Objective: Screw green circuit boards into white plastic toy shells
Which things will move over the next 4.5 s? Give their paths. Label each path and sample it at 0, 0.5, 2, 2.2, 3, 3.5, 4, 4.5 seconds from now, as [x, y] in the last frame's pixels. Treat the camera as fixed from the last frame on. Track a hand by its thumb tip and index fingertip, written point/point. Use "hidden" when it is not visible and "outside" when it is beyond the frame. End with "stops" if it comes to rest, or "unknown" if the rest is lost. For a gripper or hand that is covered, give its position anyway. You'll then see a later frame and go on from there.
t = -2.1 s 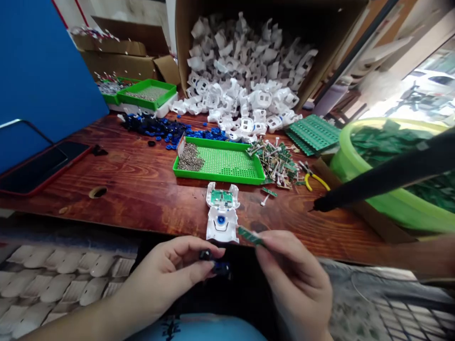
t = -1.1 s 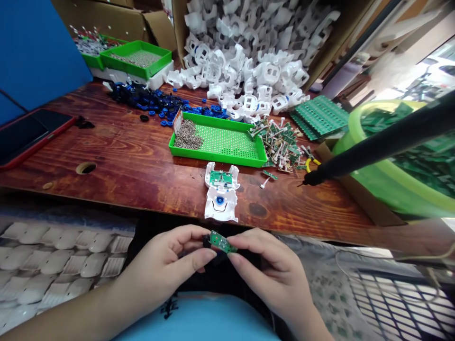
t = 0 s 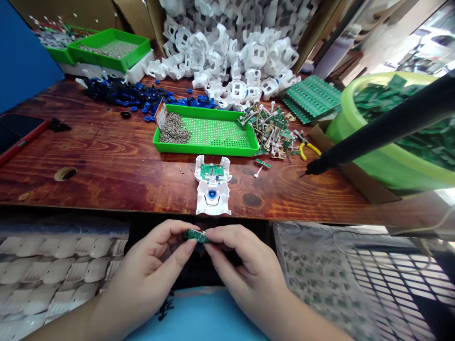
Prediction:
white hinged plastic toy shell: [213, 185] [213, 185] [213, 185] [213, 185] [211, 184] [210, 178] [208, 182] [198, 189]
small green circuit board: [198, 236] [196, 233] [196, 235] [196, 231] [222, 167] [218, 189] [216, 195] [199, 203]
black plastic visor piece: [196, 242] [195, 241] [198, 249] [194, 241] [222, 174] [218, 197] [215, 203] [203, 212]
left hand: [194, 240]/[198, 233] [193, 235]/[194, 231] [195, 239]/[194, 237] [194, 238]/[192, 236] [209, 198]/[202, 189] [206, 189]/[207, 189] [217, 201]/[211, 189] [204, 203]/[203, 181]
right hand: [214, 251]/[206, 241] [213, 251]/[205, 234] [203, 262]/[210, 236] [208, 260]/[208, 236] [227, 182]/[229, 165] [228, 205]/[223, 187] [226, 209]/[218, 193] [212, 218]/[205, 203]

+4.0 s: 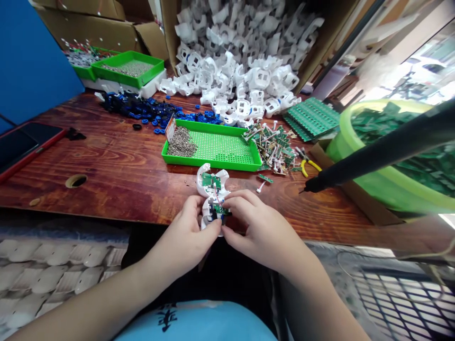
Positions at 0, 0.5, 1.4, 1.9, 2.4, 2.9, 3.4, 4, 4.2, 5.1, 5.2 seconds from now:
white hinged plastic toy shell: [213, 196] [204, 203] [194, 215] [204, 227] [203, 228] [202, 228] [197, 219] [196, 224] [201, 208] [211, 192] [211, 191]
small green circuit board: [220, 209] [204, 217] [192, 227] [199, 242] [199, 240] [197, 240] [195, 230] [195, 232] [203, 216] [212, 200] [212, 199]
black plastic visor piece: [219, 217] [207, 226] [193, 235] [200, 249] [200, 250] [198, 249] [197, 239] [197, 245] [206, 227] [214, 206] [214, 205]
black electric screwdriver: [387, 152] [387, 152] [387, 152] [387, 152] [387, 152] [387, 152] [387, 152] [387, 152] [387, 152] [287, 61] [281, 65]
left hand: [221, 215]/[215, 202] [209, 217]/[209, 195] [197, 229]/[201, 207] [199, 247]/[204, 220] [203, 242]/[206, 218] [199, 241]/[206, 222] [200, 233]/[203, 219] [201, 235]/[206, 224] [210, 222]/[214, 213] [220, 194]/[220, 189] [221, 192]/[221, 188]
right hand: [229, 224]/[222, 207] [216, 233]/[210, 218] [208, 251]/[197, 224] [211, 247]/[218, 250] [210, 246]/[217, 249] [207, 249]/[202, 237] [203, 248]/[204, 234] [266, 221]/[267, 207] [386, 175]/[454, 166] [257, 94]/[258, 94] [254, 95]/[256, 97]

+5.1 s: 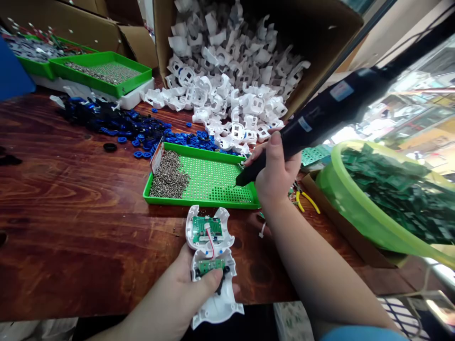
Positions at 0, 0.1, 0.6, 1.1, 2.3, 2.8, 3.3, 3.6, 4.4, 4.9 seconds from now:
white hinged plastic toy shell: [212, 258] [212, 257] [211, 258] [210, 255] [206, 257] [213, 256] [213, 257] [213, 255] [189, 243] [174, 230]
small green circuit board: [211, 266] [212, 265] [210, 265] [209, 263] [205, 266] [211, 264] [211, 265] [212, 263] [194, 253] [179, 237]
black plastic visor piece: [215, 277] [215, 276] [214, 274] [211, 273] [207, 276] [213, 275] [213, 274] [212, 274] [196, 262] [181, 245]
black electric screwdriver: [320, 116] [311, 117] [306, 116] [338, 165] [308, 173] [345, 155] [318, 122] [313, 123] hidden hidden
left hand: [226, 264]/[219, 241] [226, 262]/[220, 240] [228, 260]/[215, 236] [226, 261]/[217, 238] [223, 265]/[213, 241] [228, 265]/[222, 244] [226, 270]/[224, 246] [229, 273]/[223, 244] [211, 252]/[202, 218] [196, 233]/[193, 214]
right hand: [272, 138]/[270, 136] [268, 138]/[267, 137] [259, 141]/[263, 142] [343, 130]/[313, 135] [275, 168]/[277, 166] [310, 146]/[306, 139] [272, 139]/[277, 136] [270, 138]/[275, 136] [356, 159]/[332, 148] [333, 157]/[319, 147]

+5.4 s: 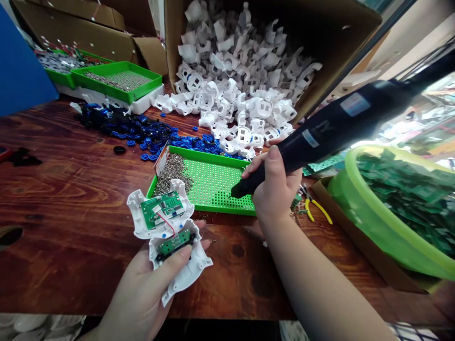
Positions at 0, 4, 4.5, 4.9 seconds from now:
black electric screwdriver: [327, 131] [310, 133] [309, 131] [360, 172]
right hand: [271, 150]/[272, 147] [269, 144]/[269, 140] [257, 147]/[263, 146] [372, 147]/[359, 139]

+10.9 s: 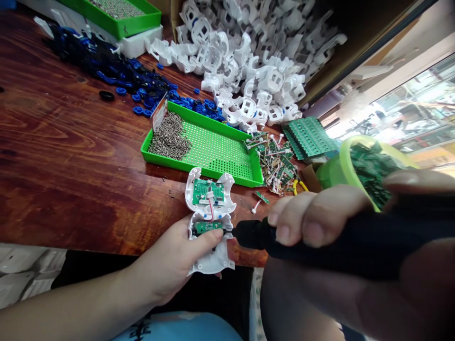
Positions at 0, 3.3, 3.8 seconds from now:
black electric screwdriver: hidden [373, 198] [372, 87]
left hand: [227, 228]/[232, 225] [234, 233]/[236, 231] [231, 241]/[230, 225]

